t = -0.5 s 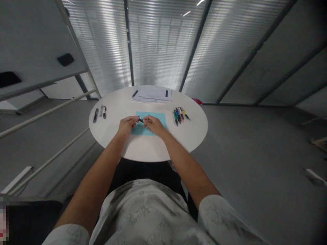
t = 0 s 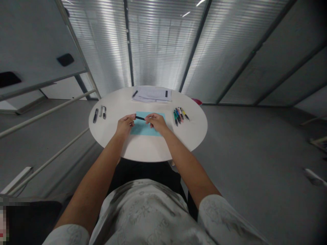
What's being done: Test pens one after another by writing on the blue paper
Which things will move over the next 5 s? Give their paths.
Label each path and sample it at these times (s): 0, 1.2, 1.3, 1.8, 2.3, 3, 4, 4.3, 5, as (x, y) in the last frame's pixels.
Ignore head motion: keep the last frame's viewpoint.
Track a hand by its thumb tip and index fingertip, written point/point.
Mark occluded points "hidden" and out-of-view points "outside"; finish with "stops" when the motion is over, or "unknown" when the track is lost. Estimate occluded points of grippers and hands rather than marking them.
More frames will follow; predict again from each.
black click pen: (142, 118) (152, 115) (151, 114) (161, 113) (166, 113) (161, 114) (158, 117) stops
left hand: (135, 116)/(135, 116) (143, 123)/(143, 123) (143, 124)/(143, 123) (137, 124)/(140, 122) (136, 124)/(140, 123) (137, 125)/(140, 124) stops
right hand: (144, 118)/(147, 118) (163, 106)/(151, 114) (161, 106)/(150, 115) (172, 104)/(162, 114) (180, 106)/(170, 112) (158, 108)/(155, 113) (152, 120)/(151, 125) (154, 119)/(153, 123) (156, 115)/(158, 109)

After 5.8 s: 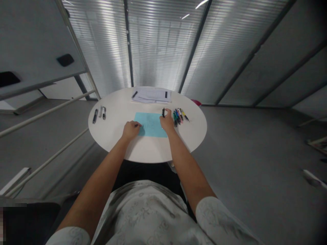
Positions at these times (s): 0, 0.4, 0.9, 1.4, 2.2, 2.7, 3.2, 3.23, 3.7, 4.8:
black click pen: (163, 114) (170, 115) (171, 117) (172, 119) (174, 121) stops
left hand: (138, 126)/(141, 127) (138, 127)/(141, 126) (138, 127)/(141, 127) (138, 127)/(141, 127) (135, 122)/(138, 120) (124, 122)/(119, 114) (120, 123)/(115, 118) (120, 123)/(114, 118) (121, 123)/(115, 122) (117, 121)/(111, 120)
right hand: (162, 118)/(165, 110) (169, 118)/(170, 113) (171, 120)/(171, 117) (173, 120)/(171, 117) (152, 125)/(149, 125) stops

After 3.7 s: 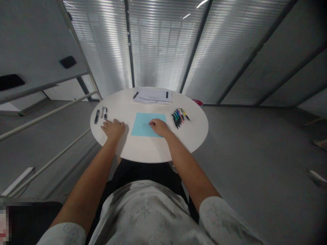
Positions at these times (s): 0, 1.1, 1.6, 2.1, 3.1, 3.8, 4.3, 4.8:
black and white marker pen: (106, 114) (106, 114) (116, 113) (149, 114) (147, 117) stops
left hand: (122, 124)/(116, 122) (118, 121)/(112, 121) (114, 119)/(114, 116) (137, 112)/(136, 113) (137, 116)/(136, 117) stops

